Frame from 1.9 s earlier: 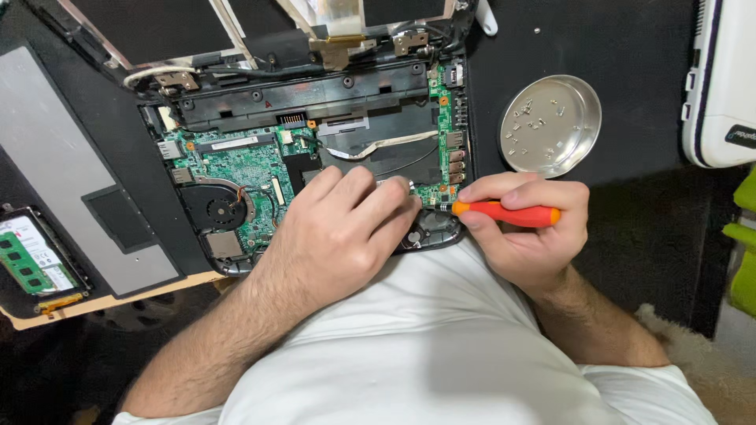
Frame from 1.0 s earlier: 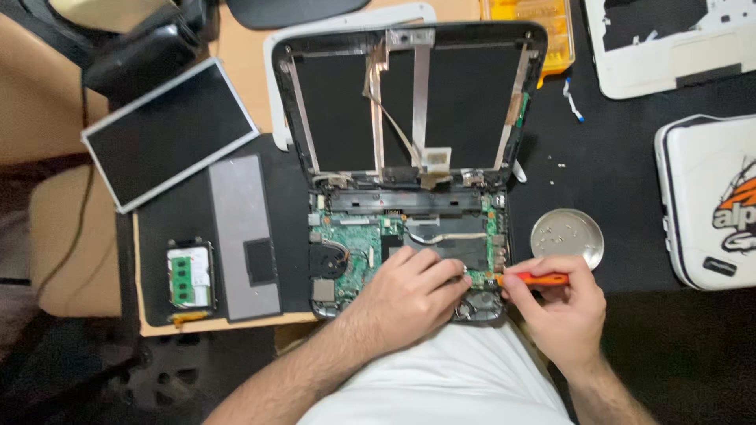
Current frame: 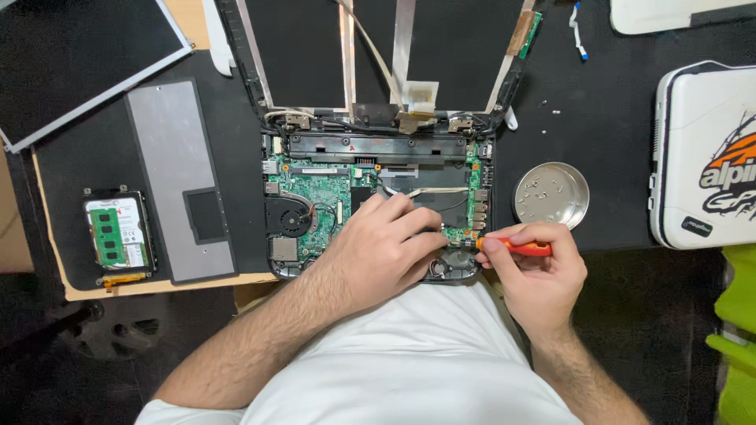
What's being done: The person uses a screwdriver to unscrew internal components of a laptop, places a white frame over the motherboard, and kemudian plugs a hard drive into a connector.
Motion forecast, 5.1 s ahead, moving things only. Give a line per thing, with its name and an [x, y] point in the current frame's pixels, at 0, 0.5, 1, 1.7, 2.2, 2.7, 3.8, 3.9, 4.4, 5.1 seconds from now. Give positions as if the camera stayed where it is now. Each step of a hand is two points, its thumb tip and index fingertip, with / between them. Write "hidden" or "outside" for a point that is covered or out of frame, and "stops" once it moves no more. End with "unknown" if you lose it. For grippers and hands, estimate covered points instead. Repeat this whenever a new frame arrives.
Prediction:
orange-red screwdriver: [512, 247] [515, 249] [514, 249] [513, 249] [511, 253] [510, 256] [524, 256] stops
left hand: [433, 249]/[438, 242] [434, 247]/[435, 241] [434, 241]/[436, 241] [440, 235]/[432, 244] [435, 237]/[431, 244] [442, 232]/[433, 239] [446, 243]/[452, 242] [447, 245]/[453, 244] [455, 239]/[452, 242] [457, 242]/[452, 244]
right hand: [492, 236]/[516, 240] [495, 238]/[523, 243] [496, 239]/[520, 243] [492, 237]/[519, 243] [483, 243]/[514, 254] [485, 249]/[516, 267] [508, 248]/[545, 231] [506, 249]/[540, 235] [500, 245]/[533, 235] [498, 245]/[528, 237]

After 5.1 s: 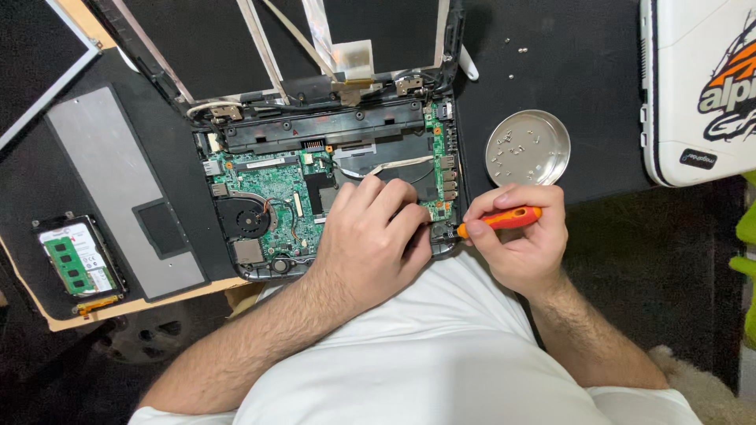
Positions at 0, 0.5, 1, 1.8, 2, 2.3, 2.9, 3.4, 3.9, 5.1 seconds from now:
left hand: [425, 219]/[419, 222] [417, 226]/[422, 224] [418, 216]/[415, 222] [422, 217]/[420, 218] [423, 216]/[420, 218] [426, 215]/[420, 218] [424, 216]/[420, 218] [426, 214]/[423, 217] [424, 216]/[419, 218] [394, 252]/[395, 248]
right hand: [472, 215]/[503, 202] [471, 216]/[502, 202] [486, 217]/[523, 204] [474, 217]/[517, 214] [481, 218]/[522, 215] [473, 222]/[518, 222] [494, 213]/[533, 212] [479, 218]/[522, 219] [475, 220]/[518, 223] [471, 231]/[518, 223]

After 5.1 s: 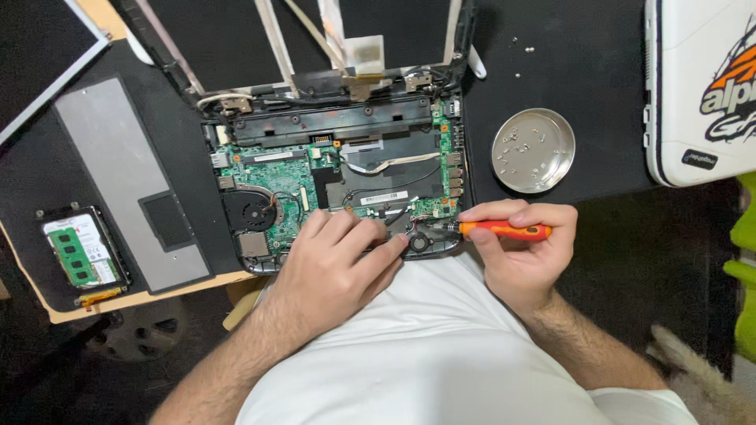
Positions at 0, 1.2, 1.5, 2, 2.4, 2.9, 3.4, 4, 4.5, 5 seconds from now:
orange-red screwdriver: [499, 229] [495, 231] [478, 231] [477, 257] [499, 262] [496, 258] [487, 257] [544, 204] [488, 202] [467, 180]
round metal screw dish: [534, 150] [534, 150] [534, 150] [534, 150] [534, 150] [534, 150] [534, 150] [545, 150] [563, 131] [563, 131]
left hand: [399, 247]/[401, 243] [300, 283]/[279, 295] [287, 278]/[270, 271] [283, 277]/[258, 276] [286, 273]/[271, 279] [254, 265]/[244, 252] [248, 249]/[240, 255] [337, 232]/[330, 223] [340, 230]/[337, 232] [340, 235]/[341, 233]
right hand: [475, 227]/[522, 220] [499, 221]/[528, 202] [491, 212]/[499, 178] [439, 266]/[497, 233] [441, 250]/[497, 247] [439, 252]/[492, 248] [438, 265]/[489, 244] [518, 184]/[554, 183] [483, 204]/[491, 171] [481, 200]/[477, 182]

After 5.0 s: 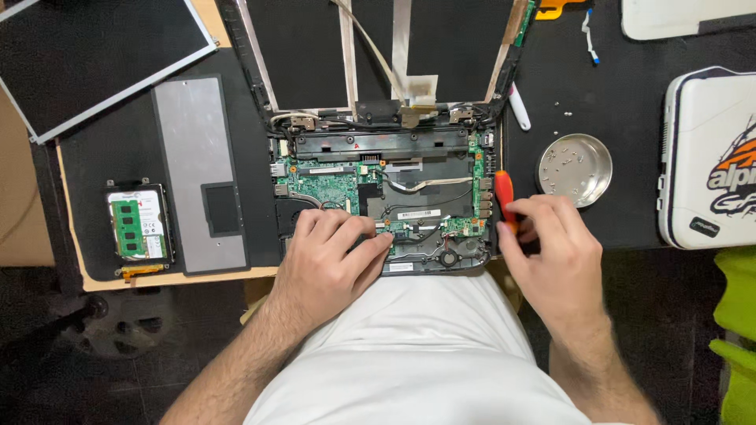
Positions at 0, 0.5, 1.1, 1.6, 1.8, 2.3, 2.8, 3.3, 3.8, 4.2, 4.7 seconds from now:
orange-red screwdriver: [506, 201] [514, 171] [520, 166] stops
tiny silver screw: [556, 132] [556, 132] [556, 132] hidden hidden hidden [553, 103] [552, 84] [561, 85] stops
right hand: [509, 223]/[508, 205] [513, 192]/[511, 186] [525, 190]/[525, 185] [553, 139]/[567, 134] [559, 127]/[571, 125] [568, 119]/[567, 116] [558, 108]/[558, 99] [559, 77]/[558, 80] [643, 128]/[640, 120] [594, 154]/[602, 146] [582, 149]/[586, 144]

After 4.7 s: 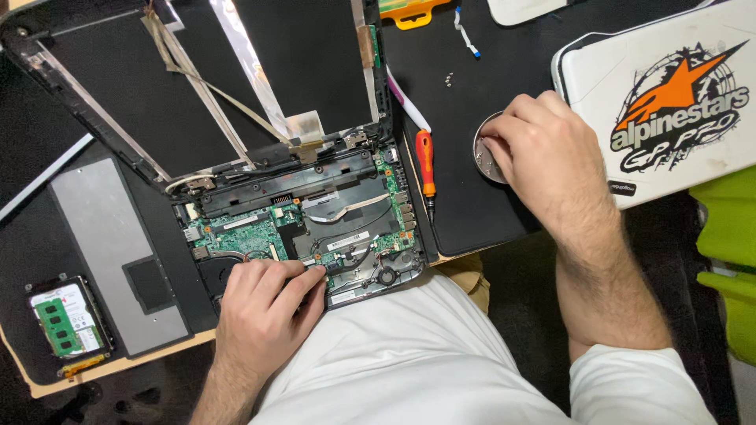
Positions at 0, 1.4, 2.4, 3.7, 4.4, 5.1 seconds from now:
round metal screw dish: [499, 148] [510, 147] [481, 180] stops
tiny silver screw: [480, 139] [476, 95] stops
small dark-headed screw: hidden hidden [471, 187] [477, 112] stops
small silver screw: hidden hidden hidden hidden [462, 194] [480, 137]
right hand: [485, 140]/[488, 134] [549, 159]/[543, 147] [479, 184]/[482, 180] [462, 202]/[462, 199] [461, 200]/[469, 193] [485, 138]/[488, 136]

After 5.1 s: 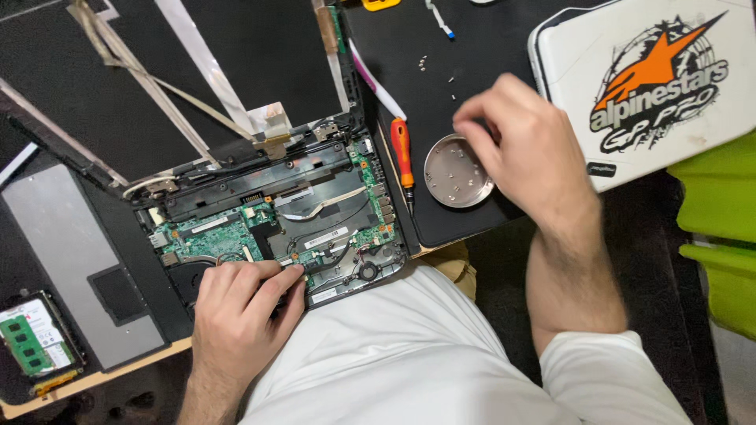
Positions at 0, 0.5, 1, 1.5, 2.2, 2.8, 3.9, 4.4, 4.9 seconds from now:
small silver screw: [456, 123] [477, 125] [475, 133] [487, 113] [491, 104] [485, 103] [477, 102] [473, 101] [510, 125]
right hand: [461, 123]/[464, 122] [480, 118]/[471, 126] [482, 125]/[473, 136] [496, 113]/[496, 111] [489, 108]/[504, 110] [495, 110]/[502, 108] [481, 101]/[493, 100] [477, 104]/[482, 98] [517, 121]/[516, 123]

